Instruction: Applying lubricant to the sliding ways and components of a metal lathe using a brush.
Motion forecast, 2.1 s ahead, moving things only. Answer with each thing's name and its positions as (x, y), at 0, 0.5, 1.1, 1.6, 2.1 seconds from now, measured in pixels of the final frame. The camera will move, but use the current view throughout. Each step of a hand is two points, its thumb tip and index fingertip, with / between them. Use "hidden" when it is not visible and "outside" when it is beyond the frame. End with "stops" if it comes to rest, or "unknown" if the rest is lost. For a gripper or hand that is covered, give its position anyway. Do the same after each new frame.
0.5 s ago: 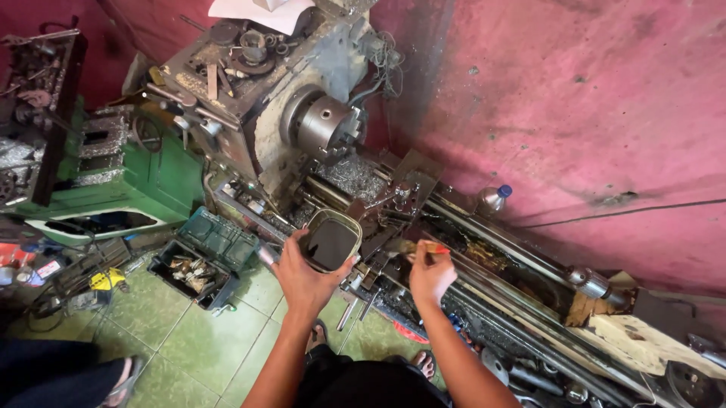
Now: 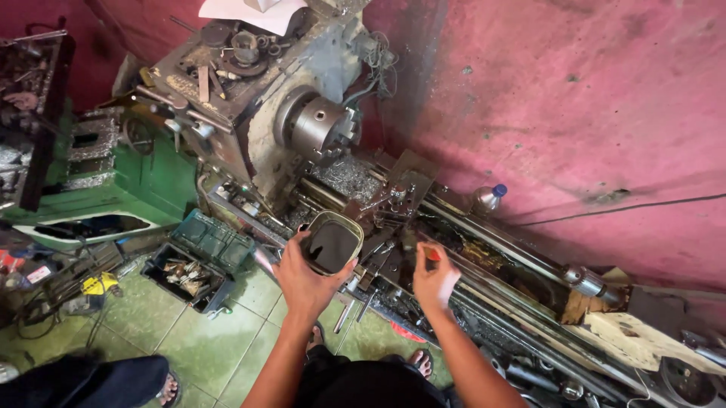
rectangular oil container: (332, 244) (338, 242) (344, 242) (349, 241) (352, 242)
small brush with red-tipped wooden handle: (422, 247) (426, 243) (421, 245) (425, 238) (438, 241)
left hand: (355, 265)/(308, 234) (362, 265)/(315, 233) (368, 265)/(322, 232) (373, 265)/(327, 230) (373, 262)/(331, 231)
right hand: (418, 247)/(417, 248) (424, 243)/(424, 244) (415, 243)/(416, 243) (419, 232)/(421, 233) (438, 236)/(441, 236)

